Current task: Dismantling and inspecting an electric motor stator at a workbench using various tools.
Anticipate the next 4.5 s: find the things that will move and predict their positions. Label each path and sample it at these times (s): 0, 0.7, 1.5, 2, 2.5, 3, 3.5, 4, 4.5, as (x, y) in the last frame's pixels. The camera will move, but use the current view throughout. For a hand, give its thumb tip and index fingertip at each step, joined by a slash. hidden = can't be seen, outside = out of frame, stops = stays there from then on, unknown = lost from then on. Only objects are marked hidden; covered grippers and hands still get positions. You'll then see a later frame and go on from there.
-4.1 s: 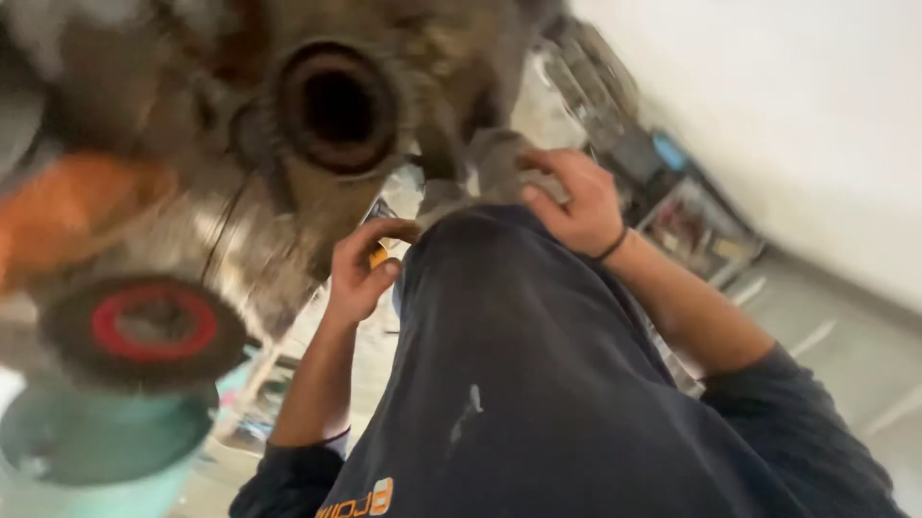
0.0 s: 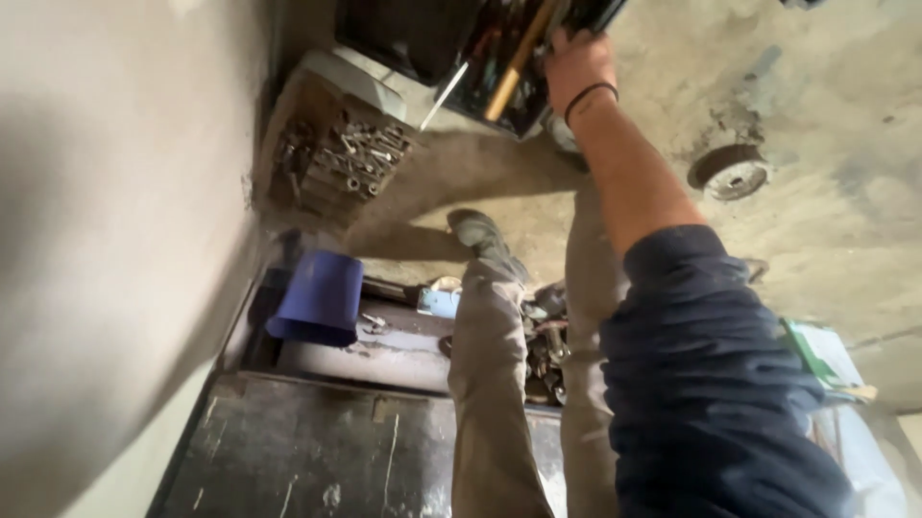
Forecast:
right hand: (565, 68)/(563, 55) outside outside outside outside outside outside outside outside

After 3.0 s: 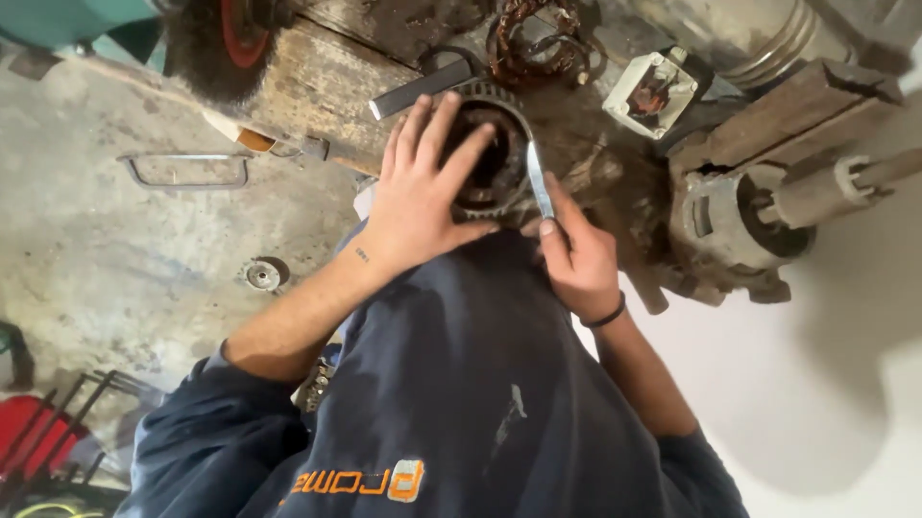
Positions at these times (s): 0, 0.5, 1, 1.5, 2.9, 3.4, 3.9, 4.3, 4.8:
dark-handled knife: (542, 194) (540, 171) (537, 160) (541, 161) (558, 197) (537, 196) (522, 181) (522, 179) (540, 226)
left hand: (489, 228)/(487, 124) (488, 228)/(487, 140) (491, 228)/(489, 141) (495, 227)/(492, 127) (490, 161)/(508, 139) (494, 212)/(517, 101) (479, 197)/(510, 98) (477, 201)/(511, 98) (445, 223)/(512, 119)
right hand: (546, 224)/(552, 174) (548, 199)/(545, 154) (556, 187)/(543, 145) (557, 183)/(544, 141) (569, 226)/(561, 177) (537, 229)/(544, 179) (514, 224)/(532, 170) (519, 216)/(531, 166) (539, 262)/(551, 212)

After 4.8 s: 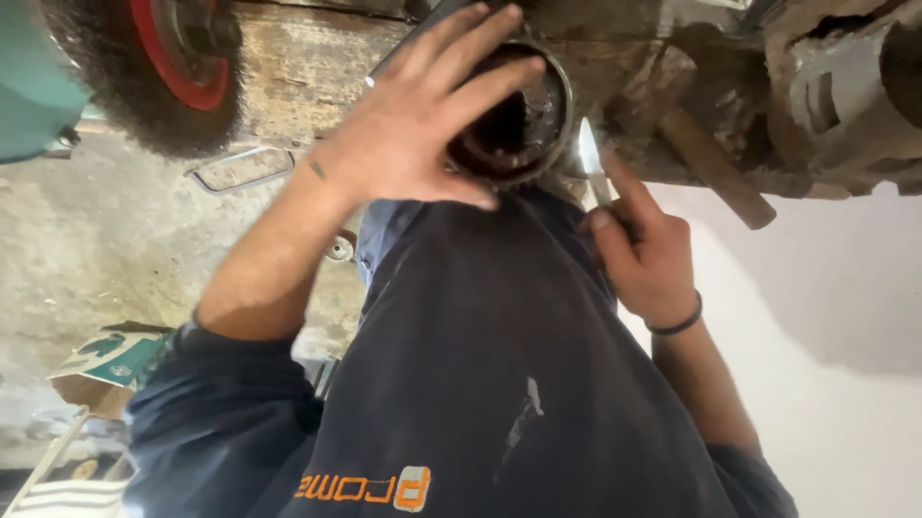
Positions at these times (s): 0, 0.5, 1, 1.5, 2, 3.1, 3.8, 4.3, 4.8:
finned round motor stator housing: (504, 112) (503, 113) (479, 114) (485, 118) (483, 118) (440, 111) (429, 113) stops
dark-handled knife: (595, 173) (566, 156) (552, 161) (569, 164) (568, 176) (556, 149) (552, 101) (506, 162) (490, 163)
left hand: (484, 200)/(534, 61) (486, 197)/(517, 57) (487, 205)/(493, 60) (512, 128)/(527, 107) (548, 108)/(543, 58) (412, 70)/(397, 35) (409, 93)/(379, 30) (407, 110)/(419, 40) (409, 106)/(425, 40)
right hand: (601, 216)/(607, 152) (573, 198)/(575, 134) (564, 202)/(563, 143) (570, 211)/(587, 148) (574, 223)/(587, 161) (523, 163)/(527, 128) (517, 143)/(528, 122) (514, 207)/(523, 144) (494, 204)/(508, 140)

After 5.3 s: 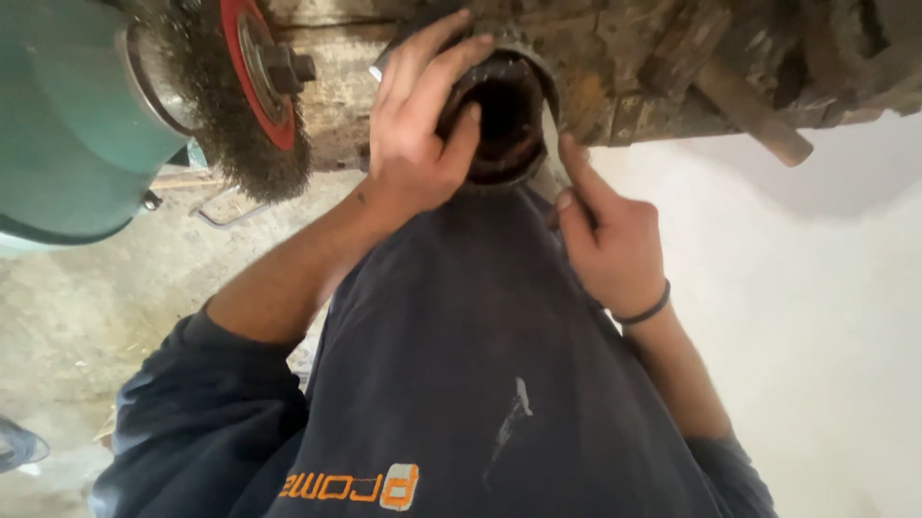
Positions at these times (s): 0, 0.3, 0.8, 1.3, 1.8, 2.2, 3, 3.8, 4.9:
finned round motor stator housing: (494, 115) (496, 115) (504, 115) (516, 131) (513, 141) (500, 127) (505, 105) (535, 109) (529, 106)
dark-handled knife: (553, 155) (555, 154) (559, 138) (631, 148) (613, 163) (610, 157) outside (593, 117) (584, 94)
left hand: (469, 110)/(481, 44) (467, 110)/(482, 44) (486, 120)/(506, 78) (513, 147)/(542, 124) (502, 121)/(511, 94) (482, 139)/(446, 58) (491, 179)/(441, 99) (530, 104)/(550, 74) (521, 105)/(522, 8)
right hand: (568, 196)/(567, 134) (565, 192)/(564, 134) (580, 187)/(569, 133) (641, 176)/(633, 134) (628, 184)/(615, 144) (589, 189)/(599, 127) (579, 45)/outside (617, 173)/(614, 110) (613, 153)/(606, 99)

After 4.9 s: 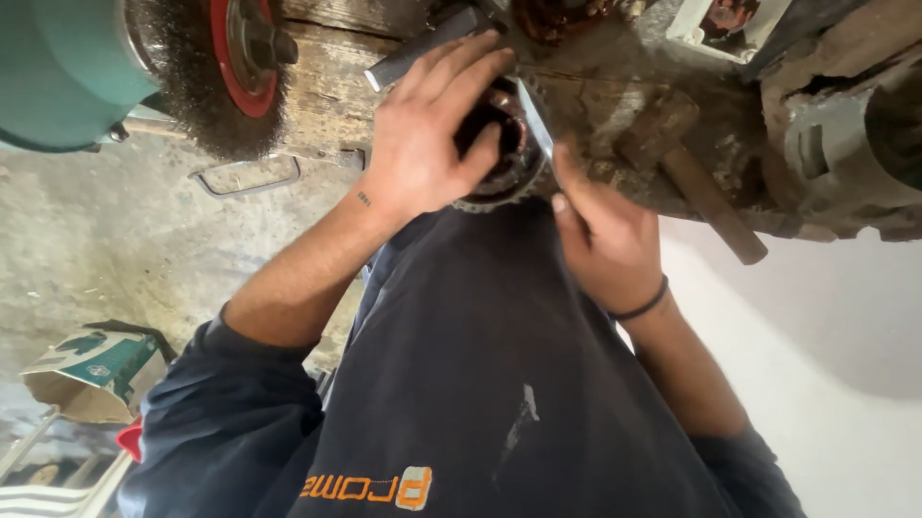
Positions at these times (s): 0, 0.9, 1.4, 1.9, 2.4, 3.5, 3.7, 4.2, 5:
dark-handled knife: (543, 138) (544, 145) (555, 154) (556, 154) (547, 135) (556, 146) (550, 147) (554, 156) (553, 161)
left hand: (488, 135)/(499, 49) (468, 134)/(496, 45) (495, 135)/(519, 98) (512, 129)/(516, 117) (507, 128)/(511, 112) (510, 133)/(505, 114) (505, 136)/(500, 112) (501, 135)/(504, 107) (498, 133)/(505, 102)
right hand: (561, 199)/(560, 147) (563, 198)/(560, 149) (601, 195)/(583, 167) (579, 202)/(581, 157) (582, 196)/(566, 146) (581, 189)/(574, 138) (576, 197)/(575, 151) (569, 210)/(572, 159) (566, 209)/(568, 160)

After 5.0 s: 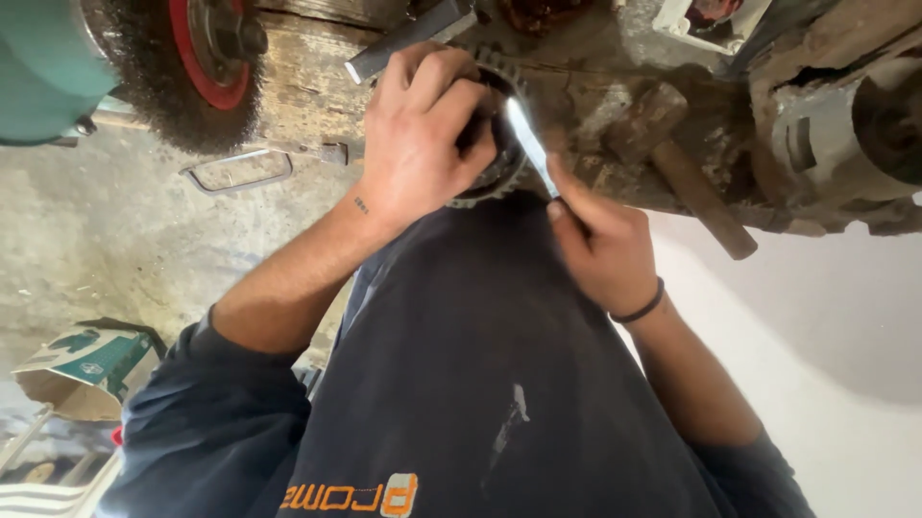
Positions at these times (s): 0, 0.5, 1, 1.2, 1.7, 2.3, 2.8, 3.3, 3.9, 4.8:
finned round motor stator housing: (475, 129) (477, 126) (471, 126) (469, 126) (474, 133) (459, 129) (445, 131) stops
dark-handled knife: (536, 155) (531, 153) (529, 162) (525, 164) (549, 186) (523, 177) (504, 157) (497, 163) (495, 167) (541, 201)
left hand: (479, 127)/(485, 95) (481, 126)/(492, 99) (479, 128)/(492, 98) (473, 127)/(490, 94) (477, 150)/(512, 114) (453, 211)/(502, 86) (459, 213)/(481, 92) (458, 212)/(483, 97) (452, 209)/(477, 96) (420, 213)/(441, 82)
right hand: (549, 204)/(551, 155) (540, 211)/(546, 157) (535, 219)/(545, 174) (532, 215)/(538, 167) (553, 243)/(562, 197) (532, 240)/(539, 188) (509, 222)/(518, 162) (499, 229)/(510, 164) (491, 233)/(506, 173) (523, 244)/(553, 206)

